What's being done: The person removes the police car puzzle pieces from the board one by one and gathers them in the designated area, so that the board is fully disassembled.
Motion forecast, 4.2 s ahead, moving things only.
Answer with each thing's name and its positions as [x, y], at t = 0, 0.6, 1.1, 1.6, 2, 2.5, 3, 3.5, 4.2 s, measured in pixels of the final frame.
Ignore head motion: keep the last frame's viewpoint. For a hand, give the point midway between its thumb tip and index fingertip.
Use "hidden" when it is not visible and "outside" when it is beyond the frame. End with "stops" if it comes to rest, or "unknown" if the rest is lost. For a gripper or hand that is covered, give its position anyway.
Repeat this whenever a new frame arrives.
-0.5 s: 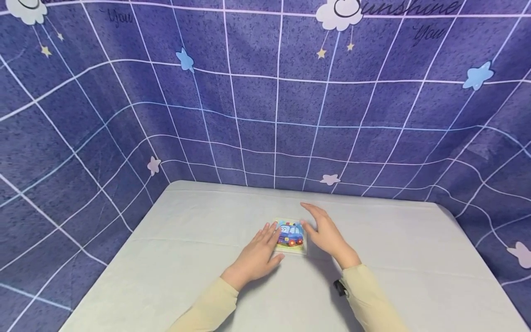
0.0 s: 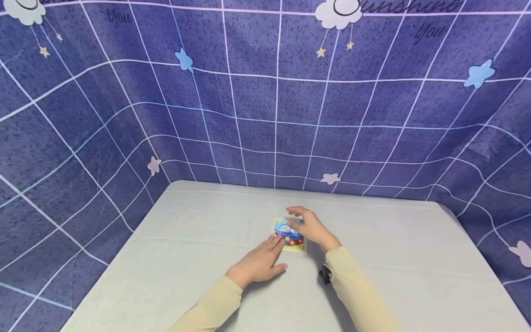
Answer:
right hand: [282, 216] [274, 223] stops

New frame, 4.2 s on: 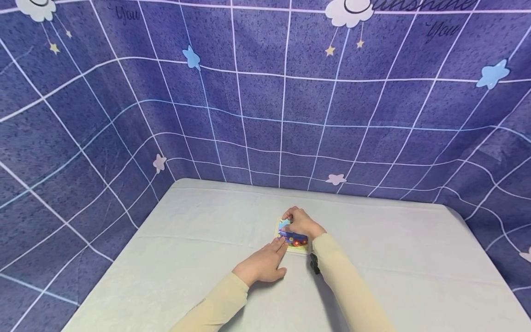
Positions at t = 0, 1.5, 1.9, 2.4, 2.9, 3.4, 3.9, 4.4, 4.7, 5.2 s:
light blue corner puzzle piece: [285, 224] [326, 222] stops
puzzle piece with siren lights: hidden [294, 226] [294, 226] [294, 226] [292, 225] [291, 225] [293, 223] [294, 222] [296, 219] [333, 218]
right hand: [278, 225] [320, 219] [321, 224] [316, 221] [286, 223] [282, 227] [285, 225] [286, 224] [291, 218] [327, 215]

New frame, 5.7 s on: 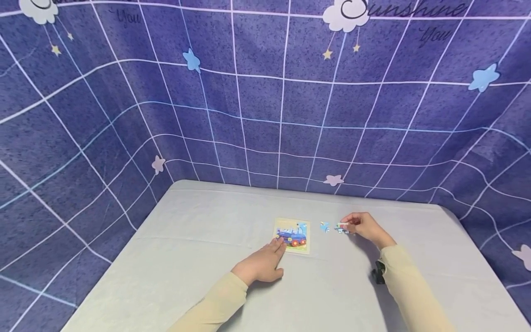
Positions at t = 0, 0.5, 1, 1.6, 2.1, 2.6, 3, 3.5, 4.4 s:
sky blue corner puzzle piece: [302, 227] [302, 227] [302, 227] [303, 227] [303, 225] [302, 225] [321, 218] [357, 224] [360, 230]
right hand: [337, 225] [338, 227] [316, 219] [294, 232] [296, 229] [297, 225] [316, 216] [351, 220] [354, 227]

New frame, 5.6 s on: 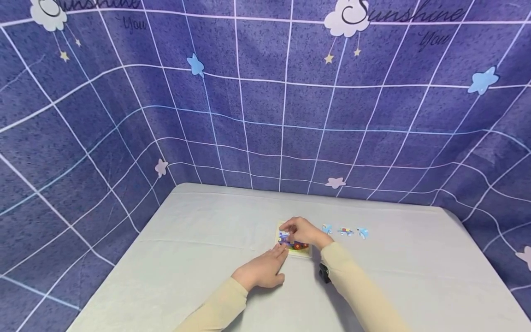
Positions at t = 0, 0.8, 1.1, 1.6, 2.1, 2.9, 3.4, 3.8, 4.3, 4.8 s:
puzzle piece with car hood and windshield: [284, 236] [285, 232] [295, 228] [324, 236] [329, 243] stops
puzzle piece with car window and headlight: [294, 238] [294, 238] [294, 238] [294, 238] [294, 238] [294, 238] [295, 237] [294, 236] [293, 233] [315, 229]
right hand: [280, 234] [282, 230] [292, 227] [320, 233] [325, 242] [302, 233] [292, 238] [291, 237] [291, 233] [312, 229]

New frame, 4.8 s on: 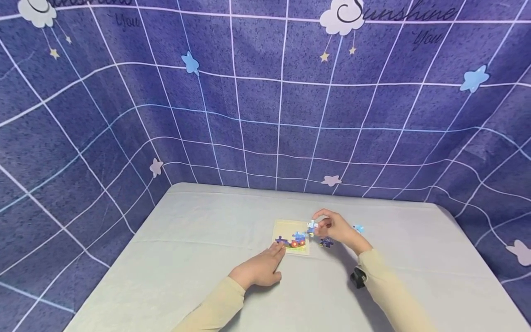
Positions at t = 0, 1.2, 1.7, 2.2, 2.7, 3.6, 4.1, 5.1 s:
puzzle piece with car window and headlight: [312, 227] [345, 242] [344, 243] hidden hidden hidden [346, 244] [346, 244]
puzzle piece with blue car side: [300, 237] [300, 237] [300, 237] [300, 237] [300, 236] [304, 232] [344, 231] [362, 245]
right hand: [309, 227] [342, 242] [341, 243] [303, 233] [295, 236] [301, 230] [341, 229] [360, 244]

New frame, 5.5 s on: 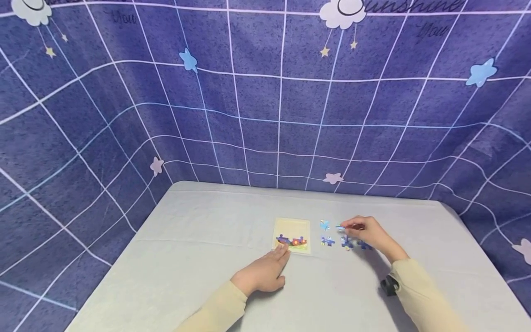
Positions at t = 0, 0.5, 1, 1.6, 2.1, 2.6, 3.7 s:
yellow and purple corner puzzle piece: [283, 242] [283, 242] [281, 241] [281, 240] [287, 236] [322, 246] [326, 257]
right hand: [338, 229] [290, 231] [279, 236] [278, 236] [286, 230] [319, 239] [322, 250]

